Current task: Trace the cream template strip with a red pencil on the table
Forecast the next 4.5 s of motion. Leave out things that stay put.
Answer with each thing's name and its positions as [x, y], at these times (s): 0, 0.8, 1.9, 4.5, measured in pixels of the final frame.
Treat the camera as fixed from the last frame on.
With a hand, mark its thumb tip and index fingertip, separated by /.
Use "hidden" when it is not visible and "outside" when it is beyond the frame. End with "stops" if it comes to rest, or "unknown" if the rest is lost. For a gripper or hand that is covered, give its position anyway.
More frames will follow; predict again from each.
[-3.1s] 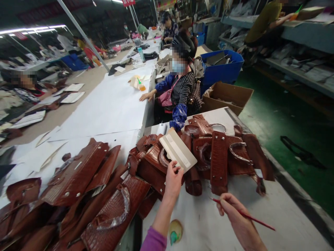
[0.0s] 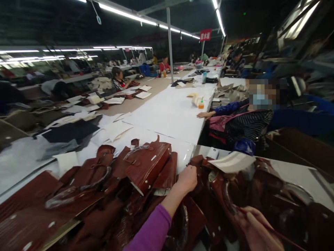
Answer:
red pencil: [269, 229] [265, 217] [237, 195] outside
beige panel with white stripes: [233, 162] [233, 162] [233, 162] outside
left hand: [194, 173]/[197, 174] [192, 161]/[190, 158] [184, 156]/[200, 149] outside/[256, 246]
right hand: [250, 216]/[244, 212] [248, 206]/[243, 204] [218, 180]/[214, 186] outside

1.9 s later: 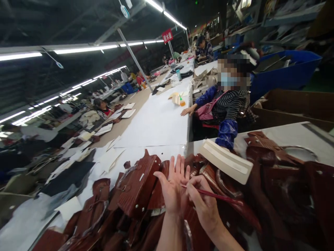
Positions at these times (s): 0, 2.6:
beige panel with white stripes: [226, 161] outside
left hand: [155, 172]/[174, 156] [264, 250]/[251, 240]
right hand: [190, 186]/[190, 193] outside

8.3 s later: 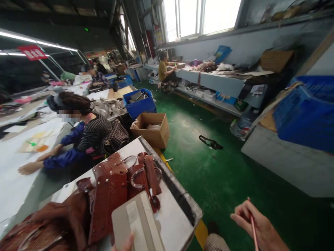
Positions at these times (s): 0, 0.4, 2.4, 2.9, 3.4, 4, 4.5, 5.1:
red pencil: [253, 227] [245, 155] hidden hidden [121, 117] [94, 123] [81, 131] [58, 129]
cream template strip: [169, 160] [169, 160] [171, 151] [154, 142] [121, 126] [96, 135] [90, 148] [54, 145]
beige panel with white stripes: hidden [167, 200] hidden [130, 156] [130, 156] [130, 156] hidden hidden
right hand: [232, 215]/[243, 222] [233, 146]/[223, 156] unknown

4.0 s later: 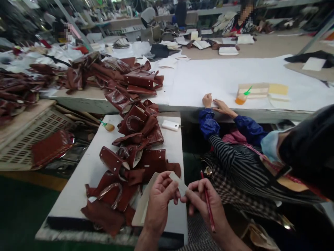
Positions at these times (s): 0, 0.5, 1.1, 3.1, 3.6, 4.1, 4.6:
red pencil: [208, 202] [205, 159] [220, 126] [211, 86] [224, 88] [223, 91] [219, 92]
cream template strip: [179, 184] [175, 158] [197, 117] [199, 88] [212, 89] [214, 91] [210, 91]
left hand: [177, 180]/[175, 176] [175, 149]/[172, 149] [192, 111]/[194, 111] [198, 92]/[198, 91] [210, 93]/[211, 92] [208, 91]/[212, 91] [207, 92]/[210, 92]
right hand: [188, 191]/[199, 195] [192, 157]/[199, 159] [203, 121]/[213, 127] [208, 83]/[208, 85] [219, 86]/[218, 87] [218, 88]/[216, 91] [214, 90]/[215, 91]

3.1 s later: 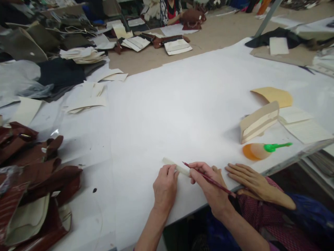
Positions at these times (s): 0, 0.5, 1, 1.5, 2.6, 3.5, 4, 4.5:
red pencil: [209, 179] [233, 161] [232, 165] [223, 167] [219, 169] stops
cream template strip: [176, 167] [199, 151] [204, 151] [199, 157] stops
left hand: [176, 171]/[176, 165] [201, 164]/[202, 161] [195, 158]/[201, 155] [194, 161]/[200, 160] stops
right hand: [197, 166]/[195, 167] [218, 155]/[215, 154] [214, 154]/[213, 158] [207, 156]/[210, 160] [204, 156]/[205, 161] [204, 157]/[206, 163] stops

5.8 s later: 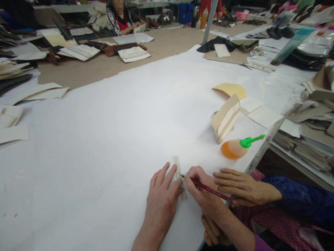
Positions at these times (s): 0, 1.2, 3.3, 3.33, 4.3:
red pencil: [208, 190] [207, 189] [229, 184] [229, 181] [232, 164]
left hand: [178, 187]/[182, 183] [178, 187]/[182, 182] [175, 203]/[179, 192] [175, 203]/[180, 192] [176, 189]/[175, 179]
right hand: [187, 177]/[191, 184] [186, 176]/[189, 182] [217, 174]/[210, 163] [217, 174]/[210, 163] [223, 200]/[217, 183]

